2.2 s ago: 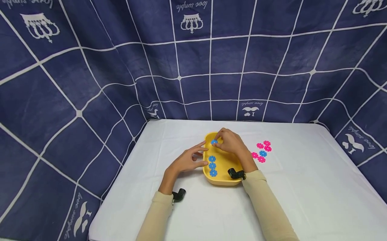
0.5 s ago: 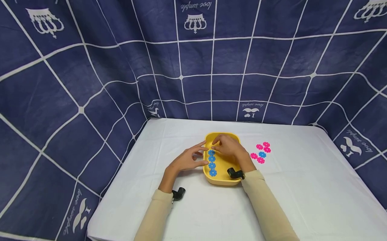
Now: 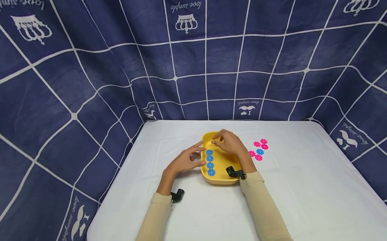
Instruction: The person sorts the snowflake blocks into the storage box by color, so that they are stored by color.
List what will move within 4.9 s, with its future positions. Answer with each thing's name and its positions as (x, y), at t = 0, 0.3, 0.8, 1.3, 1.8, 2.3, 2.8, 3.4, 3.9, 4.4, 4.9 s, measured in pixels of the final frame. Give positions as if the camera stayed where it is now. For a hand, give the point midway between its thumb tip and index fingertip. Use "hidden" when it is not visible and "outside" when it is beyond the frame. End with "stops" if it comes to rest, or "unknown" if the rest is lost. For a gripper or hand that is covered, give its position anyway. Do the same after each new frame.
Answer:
blue snowflake block: (260, 152) (260, 152) (260, 152) (260, 152) (260, 152) (260, 152) (260, 152) (260, 150) (259, 148) (263, 141) (265, 135)
right hand: (211, 142) (213, 139) (226, 135) (238, 135) (255, 135) (265, 143) (263, 153) (262, 152) (260, 150) (264, 143) (265, 138)

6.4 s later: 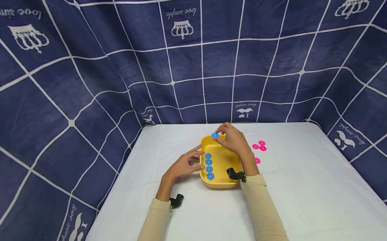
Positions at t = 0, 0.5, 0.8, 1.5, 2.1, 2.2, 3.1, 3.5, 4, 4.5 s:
blue snowflake block: (215, 135) (211, 141) (210, 143) (207, 149) stops
right hand: (214, 138) (210, 143) (208, 146) (204, 150) (205, 151) (204, 149) (212, 133) (215, 129) (235, 124) (255, 124)

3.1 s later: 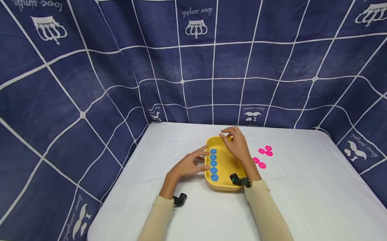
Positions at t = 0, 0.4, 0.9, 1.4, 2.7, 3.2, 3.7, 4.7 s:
pink snowflake block: (269, 153) (269, 153) (269, 153) (269, 153) (269, 153) (270, 151) (270, 150) (284, 129)
right hand: (220, 134) (223, 131) (244, 126) (265, 127) (273, 148) (271, 154) (271, 154) (287, 130)

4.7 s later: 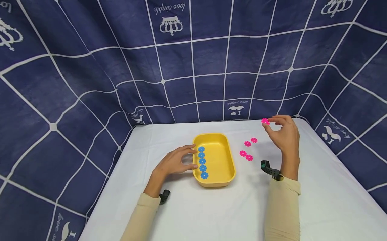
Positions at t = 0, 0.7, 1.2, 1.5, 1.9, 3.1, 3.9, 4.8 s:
pink snowflake block: (265, 122) (238, 121) (215, 126) (213, 132) (212, 137) (212, 147) stops
right hand: (268, 122) (239, 122) (215, 129) (213, 134) (210, 138) (211, 148) (208, 141) (208, 132)

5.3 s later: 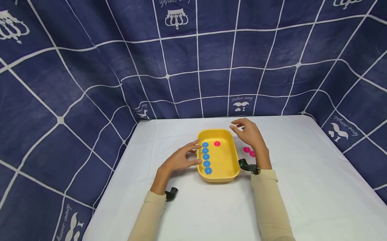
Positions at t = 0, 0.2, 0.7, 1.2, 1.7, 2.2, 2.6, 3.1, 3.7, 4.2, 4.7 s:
pink snowflake block: (258, 137) (258, 137) (258, 137) (258, 137) (258, 136) (258, 135) (259, 130) (262, 121) (245, 122) (218, 129) (214, 135)
right hand: (231, 126) (238, 125) (255, 125) (260, 132) (260, 138) (260, 138) (261, 132) (264, 122) (246, 123) (217, 130) (213, 136)

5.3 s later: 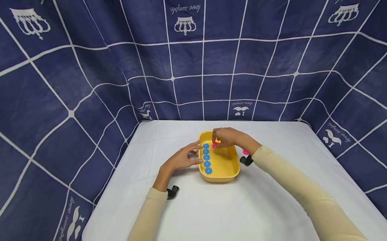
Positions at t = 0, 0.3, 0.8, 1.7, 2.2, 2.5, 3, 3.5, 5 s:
pink snowflake block: (215, 145) (215, 146) (216, 149) (217, 151) stops
right hand: (213, 147) (214, 149) (214, 153) (213, 152) (214, 143) (221, 135) (232, 134) (249, 133) (248, 148)

